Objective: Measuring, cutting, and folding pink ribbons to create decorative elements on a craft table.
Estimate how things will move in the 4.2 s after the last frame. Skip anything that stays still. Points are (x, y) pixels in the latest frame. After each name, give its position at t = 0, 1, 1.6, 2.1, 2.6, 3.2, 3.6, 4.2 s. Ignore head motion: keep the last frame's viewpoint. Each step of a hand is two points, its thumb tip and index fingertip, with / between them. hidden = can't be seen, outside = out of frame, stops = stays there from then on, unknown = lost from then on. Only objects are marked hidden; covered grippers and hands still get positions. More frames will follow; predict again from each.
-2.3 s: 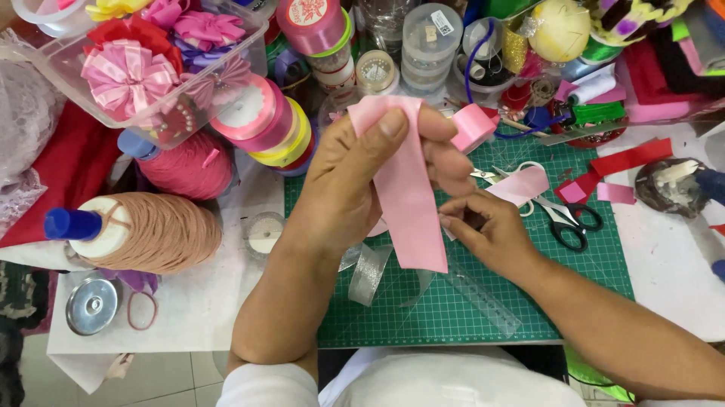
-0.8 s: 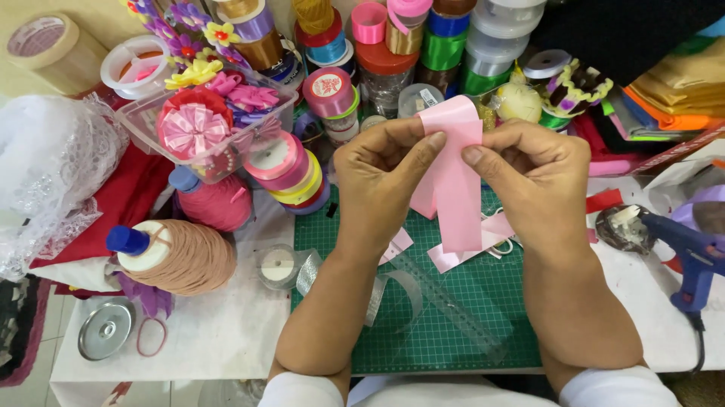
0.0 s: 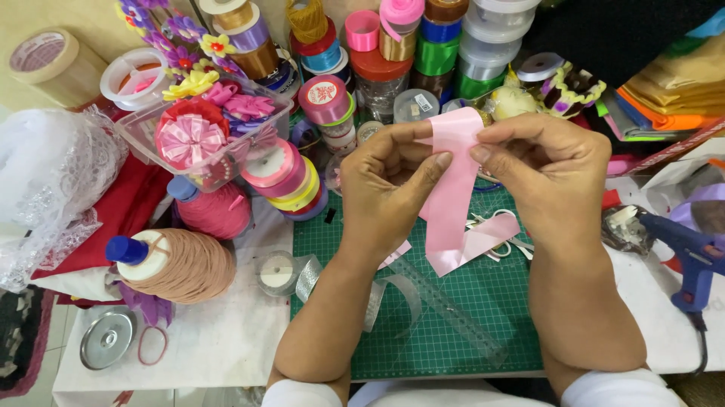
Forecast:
long pink satin ribbon: (453, 175) (447, 176) (449, 173) (444, 180) (452, 203) (462, 172) (471, 179) (476, 187)
left hand: (448, 160)/(435, 130) (441, 158)/(442, 143) (438, 151)/(443, 139) (432, 147)/(439, 148) (455, 163)/(428, 95) (470, 180)/(456, 118) (476, 178)/(484, 161) (480, 187)/(488, 178)
right hand: (470, 145)/(482, 137) (463, 153)/(473, 143) (464, 142)/(468, 139) (464, 135)/(468, 148) (464, 157)/(465, 149) (490, 138)/(493, 141) (497, 134)/(502, 134) (493, 139)/(500, 145)

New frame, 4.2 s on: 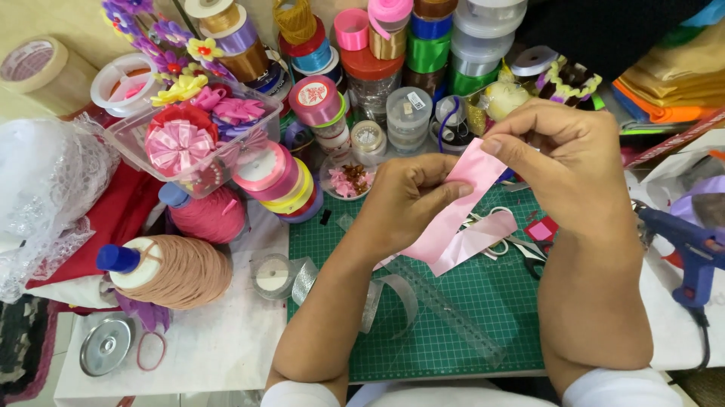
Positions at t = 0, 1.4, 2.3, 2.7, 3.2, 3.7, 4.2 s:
long pink satin ribbon: (467, 187) (455, 167) (533, 142) (549, 143) (562, 138) stops
left hand: (471, 186)/(479, 177) (455, 178)/(458, 178) (480, 200)/(469, 158) (481, 202)/(465, 180) (483, 199)/(480, 174) (482, 194)/(473, 176) (477, 188)/(464, 189)
right hand: (483, 138)/(491, 143) (497, 112)/(501, 115) (623, 81)/(629, 77) (643, 88)/(649, 80) (657, 83)/(659, 82) stops

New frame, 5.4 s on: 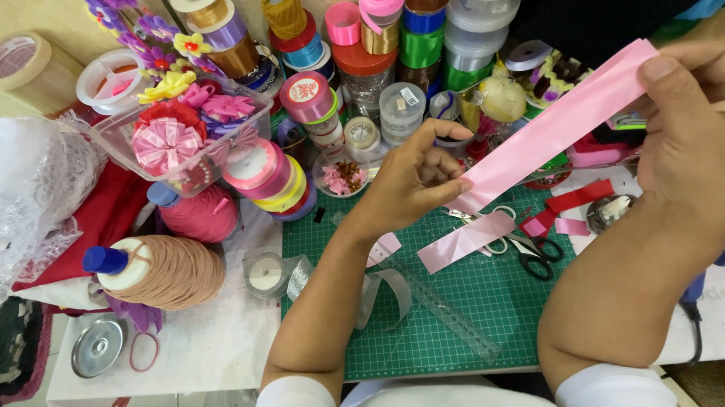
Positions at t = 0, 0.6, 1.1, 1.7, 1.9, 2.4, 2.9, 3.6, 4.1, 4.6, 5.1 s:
long pink satin ribbon: (552, 127) (526, 81) (457, 82) (438, 89) (427, 91) (389, 128) (372, 159) (372, 162) (436, 95) (392, 132) (377, 153)
left hand: (469, 184)/(469, 139) (463, 160)/(445, 108) (436, 131)/(400, 90) (465, 147)/(452, 137) (457, 143)/(450, 135) (415, 129)/(409, 129) (351, 107)/(348, 117) (324, 100)/(331, 112) (436, 155)/(418, 109) (380, 124)/(340, 70) (313, 102)/(259, 68)
right hand: (652, 63)/(653, 60) (514, 107)/(514, 95) (436, 134)/(447, 140) (433, 150)/(444, 156) (428, 154)/(439, 165) (426, 187)/(437, 192) (415, 201)/(431, 206) (417, 198)/(429, 206) (446, 161)/(466, 174) (422, 192)/(452, 198) (414, 201)/(442, 204)

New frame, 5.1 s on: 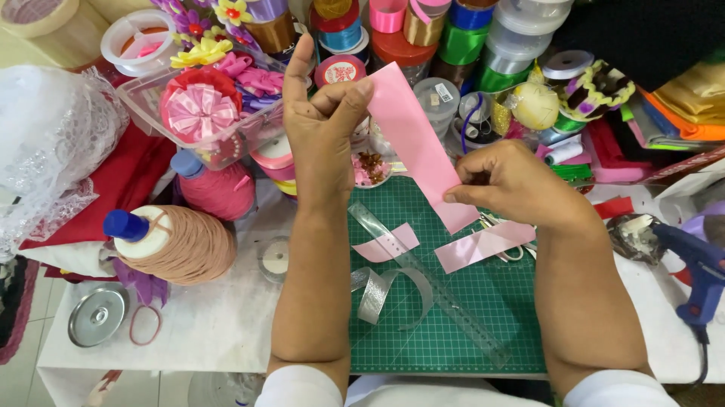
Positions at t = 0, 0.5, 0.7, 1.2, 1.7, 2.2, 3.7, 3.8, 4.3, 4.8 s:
long pink satin ribbon: (417, 145) (419, 146) (420, 149) (421, 148) (500, 132) (521, 139) (503, 177) (503, 177) (499, 180) (497, 183)
left hand: (365, 84)/(307, 43) (370, 96)/(303, 35) (366, 91)/(353, 50) (377, 85)/(370, 65) (482, 131)/(493, 133) (507, 165)/(518, 164) (493, 159)/(493, 159) (490, 157)/(492, 157) (485, 166)/(484, 163) (488, 171)/(488, 169)
right hand: (444, 197)/(473, 203) (455, 196)/(477, 202) (452, 198)/(480, 201) (449, 197)/(482, 201) (499, 158)/(494, 143) (515, 169)/(509, 154) (519, 169)/(526, 144) (517, 168)/(524, 143) (512, 169)/(522, 152) (514, 165)/(521, 155)

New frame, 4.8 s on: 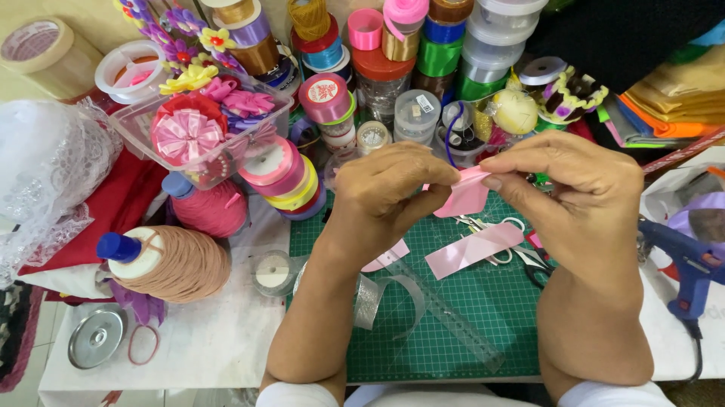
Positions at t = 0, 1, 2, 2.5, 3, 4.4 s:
long pink satin ribbon: (464, 192) (465, 194) (467, 195) (470, 200) (470, 202) (475, 205)
left hand: (454, 181)/(453, 180) (460, 183)/(459, 184) (455, 176)/(472, 169) (460, 180)/(476, 177) (464, 183)/(476, 156) (476, 184)/(449, 102)
right hand: (481, 173)/(486, 164) (486, 166)/(486, 166) (486, 168)/(491, 167) (479, 182)/(494, 176) (476, 182)/(483, 171) (482, 177)/(483, 167)

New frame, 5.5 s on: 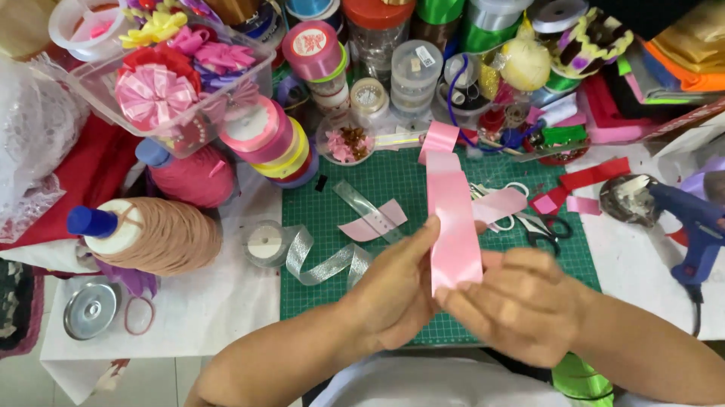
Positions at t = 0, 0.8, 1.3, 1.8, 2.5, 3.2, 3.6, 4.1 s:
long pink satin ribbon: (451, 220) (430, 265) (429, 245) (449, 165) (448, 161) (359, 116) (351, 108) (349, 104)
left hand: (436, 217)/(485, 227) (440, 232)/(461, 244) (441, 199)/(466, 207) (459, 92)/(503, 86) (445, 93)/(493, 77) (277, 48)/(308, 19) (262, 55)/(283, 21) (254, 56)/(270, 25)
right hand: (440, 296)/(451, 298) (421, 378)/(419, 381) (433, 371)/(416, 342) (572, 207)/(534, 154) (460, 110)/(459, 102) (406, 163)/(409, 167) (402, 164)/(419, 169) (407, 164)/(417, 162)

